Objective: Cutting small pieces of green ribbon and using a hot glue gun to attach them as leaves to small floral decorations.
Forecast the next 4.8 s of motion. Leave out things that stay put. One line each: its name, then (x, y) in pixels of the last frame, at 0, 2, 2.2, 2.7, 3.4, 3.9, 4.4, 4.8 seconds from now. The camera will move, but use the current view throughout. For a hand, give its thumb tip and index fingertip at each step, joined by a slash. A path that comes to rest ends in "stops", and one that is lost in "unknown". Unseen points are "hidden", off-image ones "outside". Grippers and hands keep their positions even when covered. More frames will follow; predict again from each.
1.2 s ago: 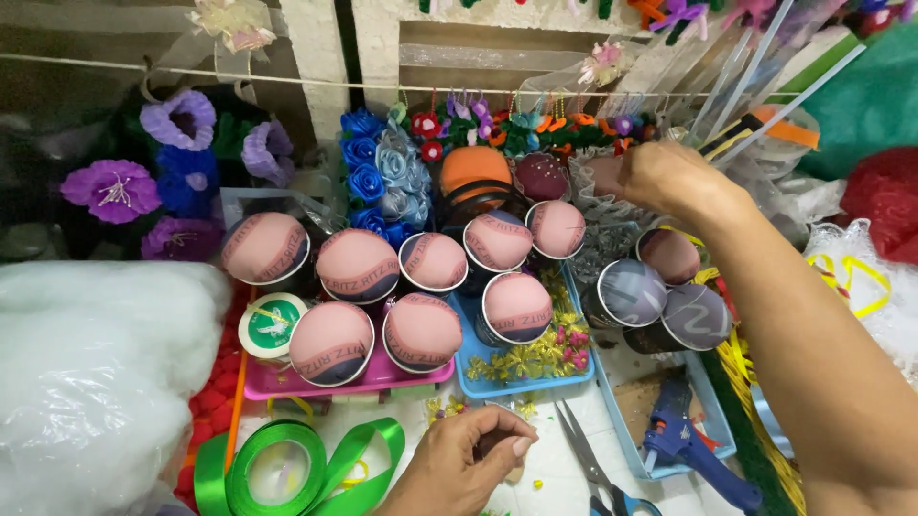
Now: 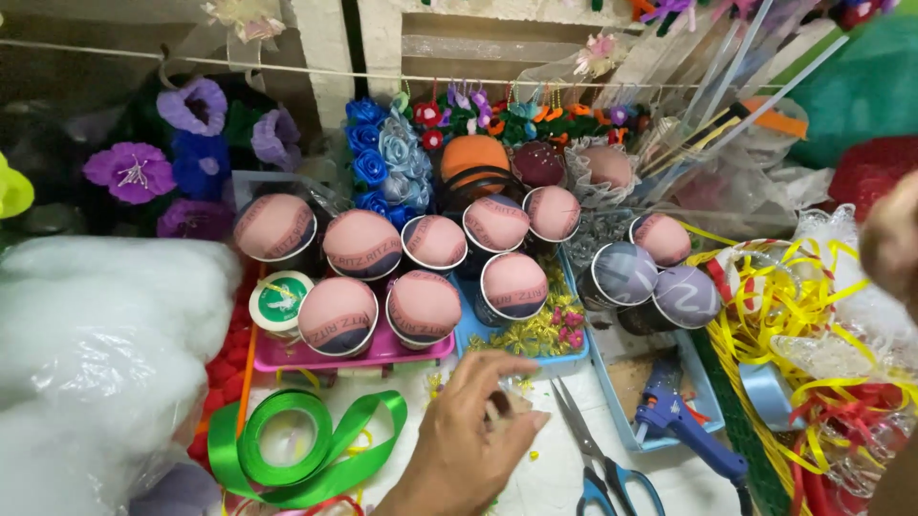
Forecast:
thin pale thread: hidden hidden (391, 508) (414, 492) (439, 497) (448, 496) (442, 490) (435, 495)
left hand: (546, 417)/(538, 371) (380, 505)/outside outside (417, 505)/(441, 503) (417, 477)/(434, 471) (411, 473)/(431, 469) (428, 482)/(438, 468) (453, 503)/(464, 494)
right hand: (909, 266)/(881, 277) outside outside outside (473, 503)/outside (472, 513)/outside (486, 506)/outside (472, 458)/(463, 453)

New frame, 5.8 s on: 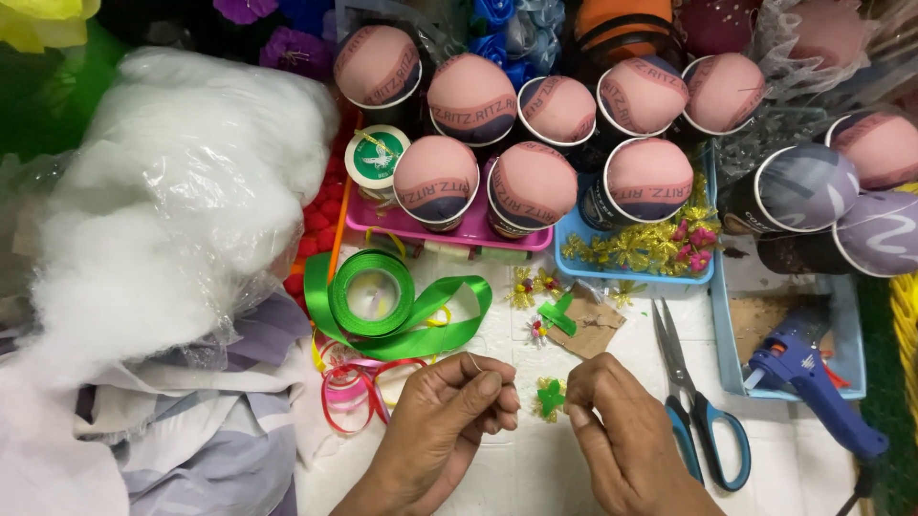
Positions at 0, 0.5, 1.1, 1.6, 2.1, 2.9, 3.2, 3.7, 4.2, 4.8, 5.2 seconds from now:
thin pale thread: (519, 383) (508, 397) (505, 374) (504, 373) (504, 377) (562, 398) (563, 399) (572, 402) (571, 397) (583, 401) (575, 407)
left hand: (500, 378)/(511, 376) (496, 383)/(511, 389) (510, 375)/(519, 367) (512, 376)/(521, 368) (485, 367)/(493, 366) (553, 403)/(547, 412) (547, 397)/(547, 409) (564, 428)/(568, 356) (563, 402)/(567, 393) (578, 402)/(546, 429) (558, 409)/(581, 423)
right hand: (577, 402)/(575, 415) (515, 383)/(519, 397) (528, 389)/(522, 403) (522, 403)/(530, 416) (559, 394)/(565, 410) (584, 403)/(583, 413) (592, 396)/(585, 405) (589, 397)/(589, 409) (593, 397)/(594, 406) (592, 404)/(598, 410) (593, 397)/(603, 412)

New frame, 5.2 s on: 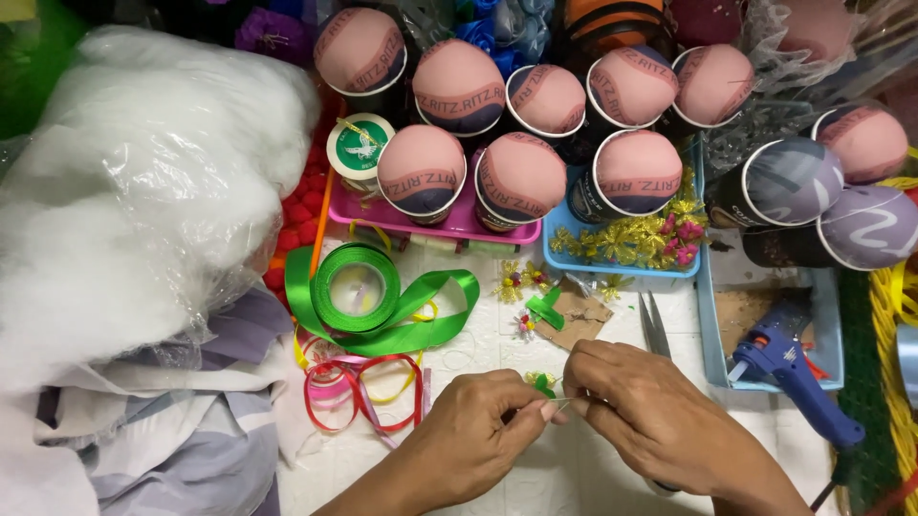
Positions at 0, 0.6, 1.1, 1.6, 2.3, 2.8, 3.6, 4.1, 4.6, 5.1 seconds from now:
thin pale thread: (561, 404) (562, 410) (557, 405) (544, 389) (530, 394) (547, 394) (544, 388) stops
left hand: (543, 407)/(567, 420) (561, 442)/(553, 361) (551, 409)/(549, 409) (528, 380)/(530, 390) (516, 374)/(521, 389) (540, 389)/(538, 402) (535, 388)/(535, 398) (538, 392)/(538, 403) (539, 388)/(543, 392) (542, 381)/(548, 377)
right hand: (578, 395)/(589, 409) (572, 400)/(581, 415) (564, 394)/(575, 411) (585, 410)/(569, 411) (541, 417)/(548, 431) (553, 406)/(565, 418) (591, 375)/(578, 372) (579, 365)/(551, 400) (558, 378)/(560, 392) (550, 393)/(555, 407)

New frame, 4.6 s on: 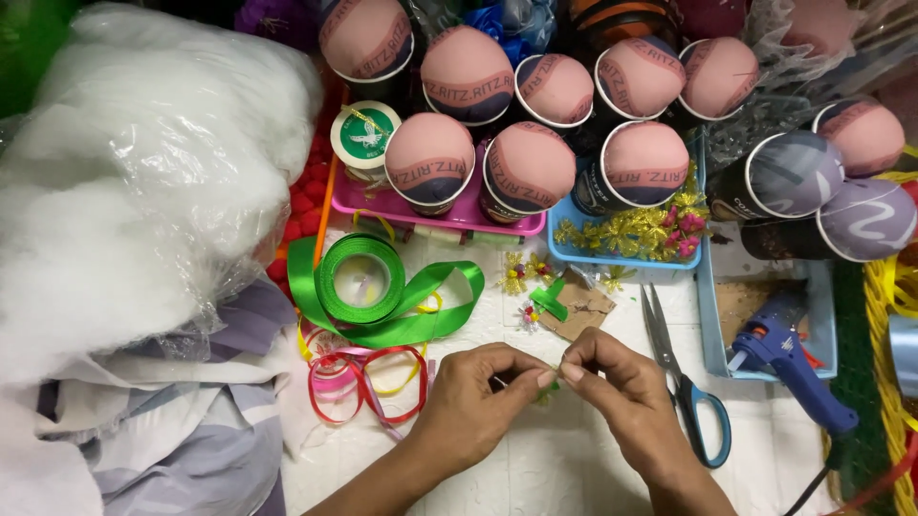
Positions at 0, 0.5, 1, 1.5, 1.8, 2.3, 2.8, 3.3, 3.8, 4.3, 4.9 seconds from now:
thin pale thread: (558, 371) (556, 372) (548, 381) (563, 376) (555, 382) (561, 380) (553, 386) (552, 398) (542, 367) (520, 346) (533, 349)
left hand: (548, 375)/(552, 379) (552, 368)/(557, 365) (551, 368)/(555, 370) (558, 382)/(554, 386) (558, 391)/(558, 393) (559, 388)/(560, 400) (552, 398)/(551, 407) (548, 412)/(548, 419) (548, 378)/(542, 402) (530, 359)/(535, 342) (537, 357)/(531, 366)
right hand: (567, 366)/(569, 379) (559, 381)/(565, 395) (549, 392)/(552, 402) (584, 373)/(570, 370) (563, 368)/(562, 385) (573, 378)/(548, 369) (558, 380)/(532, 369) (562, 413)/(526, 396) (544, 355)/(544, 371) (532, 329)/(547, 346) (537, 340)/(549, 357)

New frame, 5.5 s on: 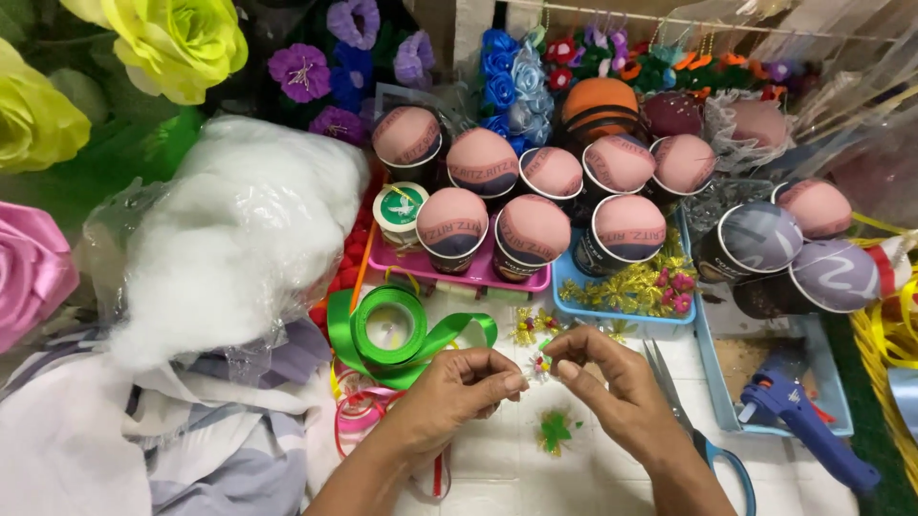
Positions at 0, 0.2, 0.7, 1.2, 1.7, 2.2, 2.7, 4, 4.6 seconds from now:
thin pale thread: (535, 373) (535, 380) (539, 384) (532, 379) (541, 366) (570, 286) (574, 297) (579, 291) (588, 286)
left hand: (523, 379)/(522, 388) (527, 385)/(524, 393) (532, 391)/(528, 397) (522, 375)/(524, 384) (534, 359)/(532, 369) (557, 281)/(556, 295) (561, 294)/(554, 302) (578, 288)/(554, 304) (570, 272)/(554, 284)
right hand: (561, 363)/(546, 357) (551, 380)/(536, 341) (554, 370)/(558, 381) (643, 423)/(572, 378) (674, 506)/(645, 464) (670, 293)/(644, 264) (590, 301)/(573, 269) (593, 296)/(589, 300) (618, 288)/(596, 289)

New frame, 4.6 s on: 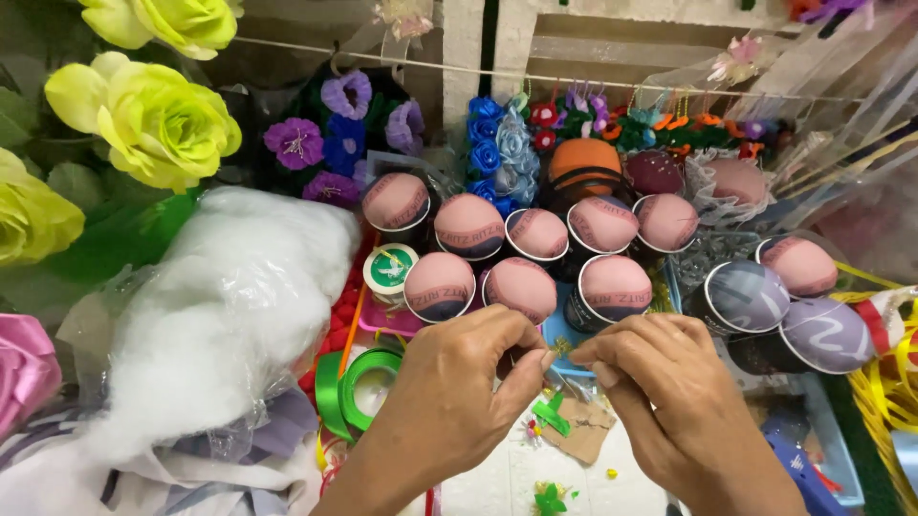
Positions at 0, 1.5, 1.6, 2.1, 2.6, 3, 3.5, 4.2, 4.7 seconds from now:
thin pale thread: (567, 360) (553, 358) (558, 358) (561, 366) (586, 360) (587, 342) (565, 345) (570, 339) (578, 344)
left hand: (546, 348)/(532, 358) (544, 343)/(532, 360) (538, 342)/(530, 358) (558, 354)/(542, 364) (565, 351)/(556, 361) (593, 365)/(585, 368) (556, 336)/(549, 349) (560, 333)/(556, 343) (569, 337)/(570, 343)
right hand: (597, 362)/(577, 360) (562, 368)/(561, 378) (576, 366)/(561, 375) (564, 374)/(577, 388) (614, 371)/(613, 394) (605, 331)/(590, 342) (575, 351)/(587, 369) (581, 344)/(585, 368) (586, 351)/(606, 359)

